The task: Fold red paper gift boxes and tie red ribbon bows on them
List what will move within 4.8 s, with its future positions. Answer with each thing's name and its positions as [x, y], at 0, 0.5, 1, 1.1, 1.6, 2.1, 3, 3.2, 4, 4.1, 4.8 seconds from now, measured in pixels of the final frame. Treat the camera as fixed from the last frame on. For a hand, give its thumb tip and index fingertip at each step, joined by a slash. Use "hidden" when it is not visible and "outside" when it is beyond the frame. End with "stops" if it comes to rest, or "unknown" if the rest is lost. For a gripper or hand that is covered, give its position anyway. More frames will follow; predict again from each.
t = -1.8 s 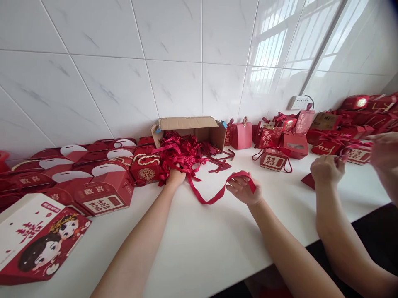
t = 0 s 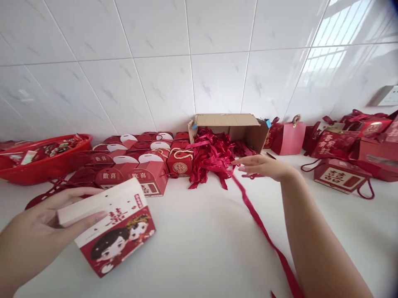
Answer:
gift box with cartoon couple: [174, 189] [202, 184] [201, 185] [201, 184] [201, 184] [201, 185] [172, 198] [172, 198] [172, 198] [172, 198] [201, 187]
dark red handle strap: hidden hidden hidden hidden [247, 169] [248, 170] [217, 178] [212, 196] [228, 250] [224, 246] hidden
right hand: [244, 160]/[242, 154] [287, 167]/[285, 162] [252, 164]/[251, 157] [251, 165]/[251, 158] [255, 164]/[252, 163] [255, 165]/[253, 168] [239, 168]/[223, 165] [239, 194]/[213, 213] [232, 223]/[244, 205] [232, 226]/[237, 221] outside

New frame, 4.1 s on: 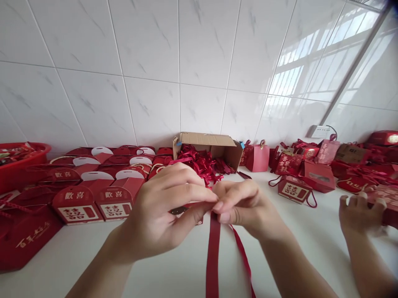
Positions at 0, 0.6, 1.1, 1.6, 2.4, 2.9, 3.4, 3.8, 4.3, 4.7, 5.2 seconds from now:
gift box with cartoon couple: [190, 215] [186, 206] [182, 194] [187, 180] [203, 188] [198, 189] [202, 188] [213, 191] [223, 179] [211, 193] [220, 191]
dark red handle strap: [213, 252] hidden hidden hidden hidden hidden [199, 195] [206, 201] [187, 176] [168, 184] [191, 205]
left hand: [206, 205]/[218, 212] [180, 189]/[178, 178] [179, 180]/[174, 155] [181, 160]/[160, 131] [187, 173]/[190, 170] [185, 172]/[186, 170] [192, 178]/[197, 174] [199, 192]/[203, 185] [201, 176]/[194, 158] [176, 184]/[176, 182] [184, 207]/[205, 192]
right hand: [220, 231]/[224, 223] [357, 210]/[370, 207] unknown

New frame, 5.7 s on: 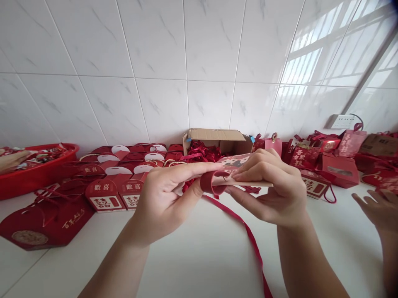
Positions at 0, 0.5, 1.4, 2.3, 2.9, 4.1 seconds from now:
gift box with cartoon couple: [231, 172] [233, 172] [225, 174] [229, 169] [233, 169] [219, 193]
dark red handle strap: [209, 182] [210, 187] [205, 186] [211, 194] [210, 197] [205, 164]
left hand: [209, 180]/[226, 168] [211, 185]/[229, 174] [206, 180]/[225, 177] [211, 184]/[220, 182] [213, 187]/[226, 177] [205, 169]/[212, 168]
right hand: [226, 187]/[242, 190] [226, 185]/[243, 189] [218, 183]/[233, 187] [223, 182]/[237, 192] [225, 184]/[239, 197] [213, 177]/[218, 168]

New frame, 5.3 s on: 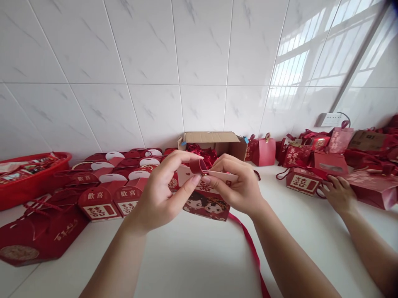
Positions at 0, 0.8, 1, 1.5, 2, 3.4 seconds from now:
gift box with cartoon couple: [207, 195] [209, 215] [208, 212] [205, 214] [203, 215] [185, 211]
dark red handle strap: [198, 166] [204, 177] [202, 176] [200, 173] [197, 173] [183, 173]
left hand: [198, 175]/[203, 164] [204, 174]/[213, 173] [201, 173]/[210, 174] [200, 169]/[203, 171] [198, 170]/[201, 170] [187, 166]/[188, 165]
right hand: [205, 178]/[213, 186] [200, 188]/[209, 185] [197, 187]/[207, 184] [196, 188]/[204, 182] [195, 189]/[205, 182] [199, 203]/[195, 198]

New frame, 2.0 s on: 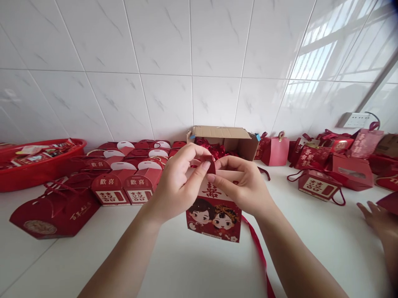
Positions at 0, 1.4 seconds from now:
gift box with cartoon couple: [213, 209] [194, 204]
dark red handle strap: [209, 165] [194, 164]
left hand: [210, 162]/[213, 162] [199, 156]/[200, 156]
right hand: [207, 181]/[216, 175] [209, 196]/[204, 191]

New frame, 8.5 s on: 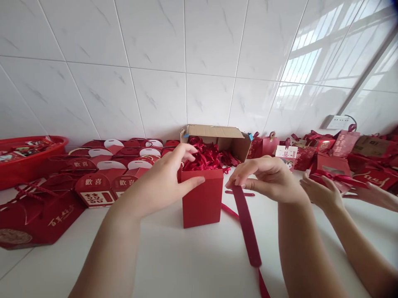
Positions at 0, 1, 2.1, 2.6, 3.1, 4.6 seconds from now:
plain red gift box: [202, 198] [215, 177] [212, 178] [224, 175] [217, 172] [226, 176]
dark red handle strap: [247, 223] [204, 198] [232, 198] [213, 163] [187, 169] [197, 178]
left hand: [204, 181]/[199, 158] [209, 153]/[201, 145] [212, 159]/[211, 158] [212, 167]/[219, 149] [172, 172]/[178, 168] [202, 169]/[219, 162]
right hand: [240, 189]/[238, 190] [222, 165]/[224, 170] [227, 158]/[237, 148] [223, 161]/[236, 163] [228, 177]/[241, 175] [221, 184]/[237, 181]

